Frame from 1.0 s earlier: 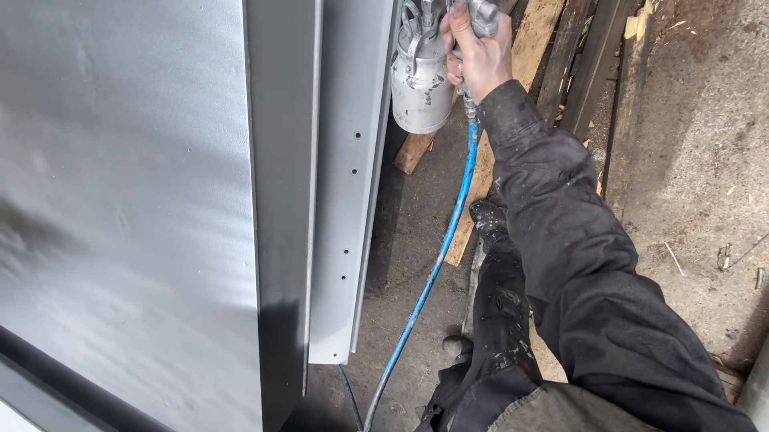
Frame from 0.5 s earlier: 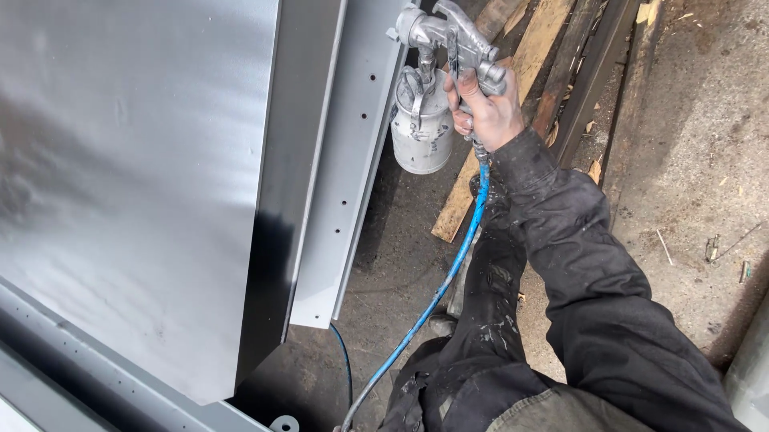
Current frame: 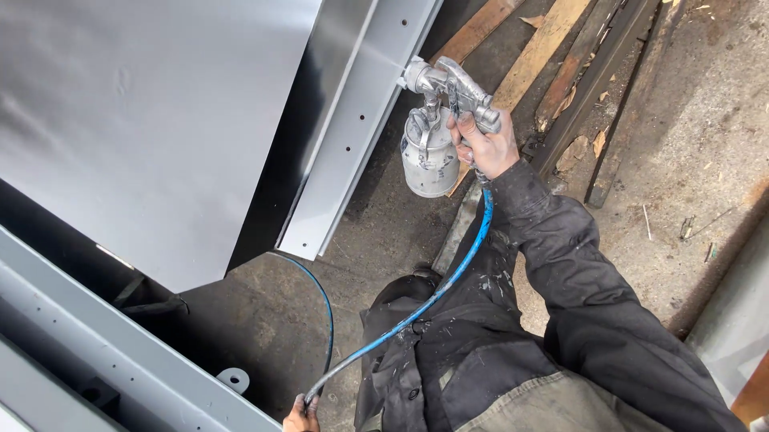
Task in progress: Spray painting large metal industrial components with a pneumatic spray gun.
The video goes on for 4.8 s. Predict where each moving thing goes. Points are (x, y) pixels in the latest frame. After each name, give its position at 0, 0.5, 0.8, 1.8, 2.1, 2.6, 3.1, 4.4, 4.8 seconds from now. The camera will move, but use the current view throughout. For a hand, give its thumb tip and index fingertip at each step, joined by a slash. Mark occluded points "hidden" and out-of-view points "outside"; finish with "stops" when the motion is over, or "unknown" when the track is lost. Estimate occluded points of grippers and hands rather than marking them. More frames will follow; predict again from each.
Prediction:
silver spray gun with paint cup: (437, 120) (356, 243) (349, 296) (382, 223) (395, 183) (377, 209) (336, 288) (415, 207) (402, 244)
blue air hose: hidden (403, 396) outside (382, 398) (380, 367) (383, 386) outside (429, 379) (430, 370)
right hand: (461, 115)/(451, 127) (369, 251)/(370, 251) (354, 307)/(362, 302) (387, 234)/(389, 235) (410, 189)/(405, 192) (393, 213)/(389, 217) (341, 293)/(343, 292) (429, 225)/(430, 218) (408, 273)/(415, 240)

